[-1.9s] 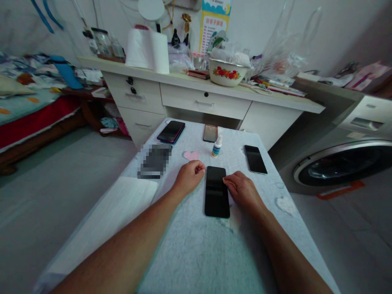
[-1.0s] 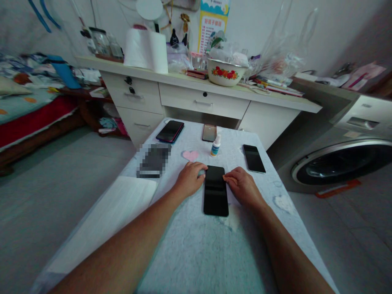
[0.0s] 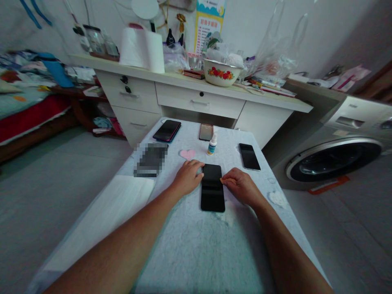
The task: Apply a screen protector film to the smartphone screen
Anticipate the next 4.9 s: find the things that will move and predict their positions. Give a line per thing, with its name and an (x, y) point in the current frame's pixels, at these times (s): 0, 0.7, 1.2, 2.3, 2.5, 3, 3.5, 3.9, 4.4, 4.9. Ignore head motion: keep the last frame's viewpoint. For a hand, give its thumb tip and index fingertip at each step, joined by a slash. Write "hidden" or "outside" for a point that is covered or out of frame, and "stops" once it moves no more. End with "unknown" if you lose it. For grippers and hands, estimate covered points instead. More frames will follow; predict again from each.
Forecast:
small orange wiping pad: (221, 180) (222, 186) (221, 183) (224, 208) (224, 210) (223, 211) (217, 211) (208, 210) (215, 210) (209, 209)
right hand: (224, 180)/(222, 182) (225, 186)/(222, 188) (224, 183)/(222, 185) (230, 209)/(227, 212) (229, 209)/(227, 213) (230, 210)/(225, 215) (224, 208)/(220, 217) (213, 209)/(209, 216) (221, 208)/(218, 217) (213, 208)/(211, 216)

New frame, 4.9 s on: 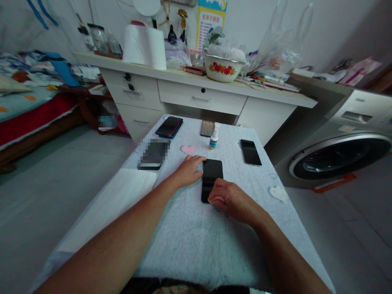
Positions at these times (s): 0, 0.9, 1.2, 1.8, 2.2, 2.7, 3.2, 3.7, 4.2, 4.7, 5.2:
small orange wiping pad: (209, 201) (212, 202) (219, 203) (216, 200) (206, 199) (207, 197) (218, 197) (223, 196) (221, 195) (212, 193) (208, 192)
right hand: (213, 199)/(211, 207) (218, 201)/(215, 210) (225, 200)/(222, 210) (220, 198)/(218, 206) (210, 198)/(206, 205) (213, 197)/(207, 202) (223, 195)/(219, 202) (228, 195)/(225, 201) (226, 194)/(222, 200) (216, 192)/(212, 197) (212, 191)/(207, 194)

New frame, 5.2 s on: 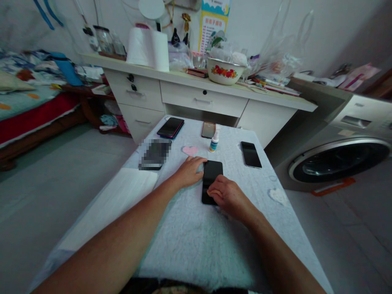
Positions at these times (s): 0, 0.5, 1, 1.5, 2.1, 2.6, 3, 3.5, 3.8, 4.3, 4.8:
small orange wiping pad: (209, 193) (209, 192) (209, 192) (215, 193) (224, 192) (223, 192) (223, 192) (220, 192) (222, 192) (223, 192) (214, 190)
right hand: (212, 192)/(208, 195) (212, 192)/(208, 195) (213, 192)/(209, 195) (220, 192)/(216, 197) (229, 191)/(225, 196) (229, 192)/(224, 196) (228, 191)/(224, 195) (224, 192)/(221, 196) (227, 191)/(223, 196) (228, 191)/(224, 195) (219, 190)/(214, 195)

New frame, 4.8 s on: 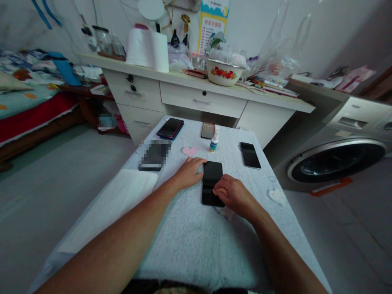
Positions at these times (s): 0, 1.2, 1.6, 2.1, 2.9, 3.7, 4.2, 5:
small orange wiping pad: (214, 191) (204, 188) (203, 199) (204, 184) (204, 188) (218, 185) (208, 188) (217, 185)
right hand: (219, 191)/(214, 195) (207, 188)/(204, 194) (206, 197)/(203, 205) (207, 183)/(202, 186) (208, 187)/(203, 191) (222, 184)/(218, 188) (210, 187)/(207, 193) (222, 184)/(218, 188)

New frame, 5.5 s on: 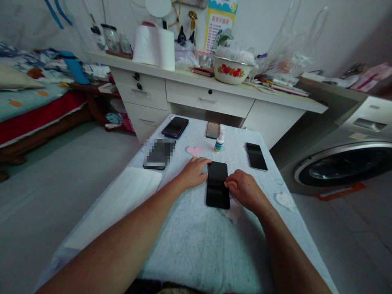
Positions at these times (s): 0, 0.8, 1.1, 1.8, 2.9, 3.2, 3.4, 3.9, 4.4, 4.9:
small orange wiping pad: (226, 184) (223, 184) (216, 185) (208, 188) (222, 186) (224, 184) (224, 183) (217, 186) (212, 188) (212, 183)
right hand: (229, 182)/(226, 186) (227, 183)/(223, 186) (219, 184)/(215, 188) (211, 187)/(207, 191) (227, 186)/(222, 189) (229, 183)/(224, 187) (228, 182)/(225, 186) (222, 186)/(217, 190) (216, 188)/(211, 191) (215, 182)/(212, 187)

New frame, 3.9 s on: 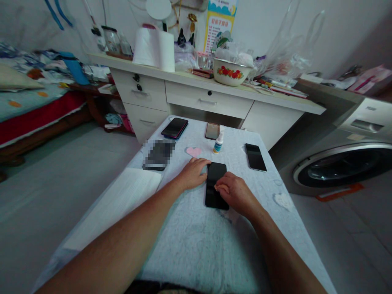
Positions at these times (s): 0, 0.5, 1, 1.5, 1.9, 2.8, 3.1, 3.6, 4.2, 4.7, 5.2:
small orange wiping pad: (216, 187) (211, 189) (212, 183) (210, 180) (207, 196) (208, 181) (207, 188) (206, 202) (208, 185) (208, 174) (210, 166)
right hand: (221, 187)/(216, 190) (216, 188)/(211, 192) (214, 183)/(211, 188) (214, 181)/(210, 185) (212, 196)/(209, 202) (211, 181)/(207, 184) (211, 188)/(206, 192) (209, 200)/(207, 209) (212, 182)/(209, 190) (211, 174)/(207, 177) (212, 166)/(209, 167)

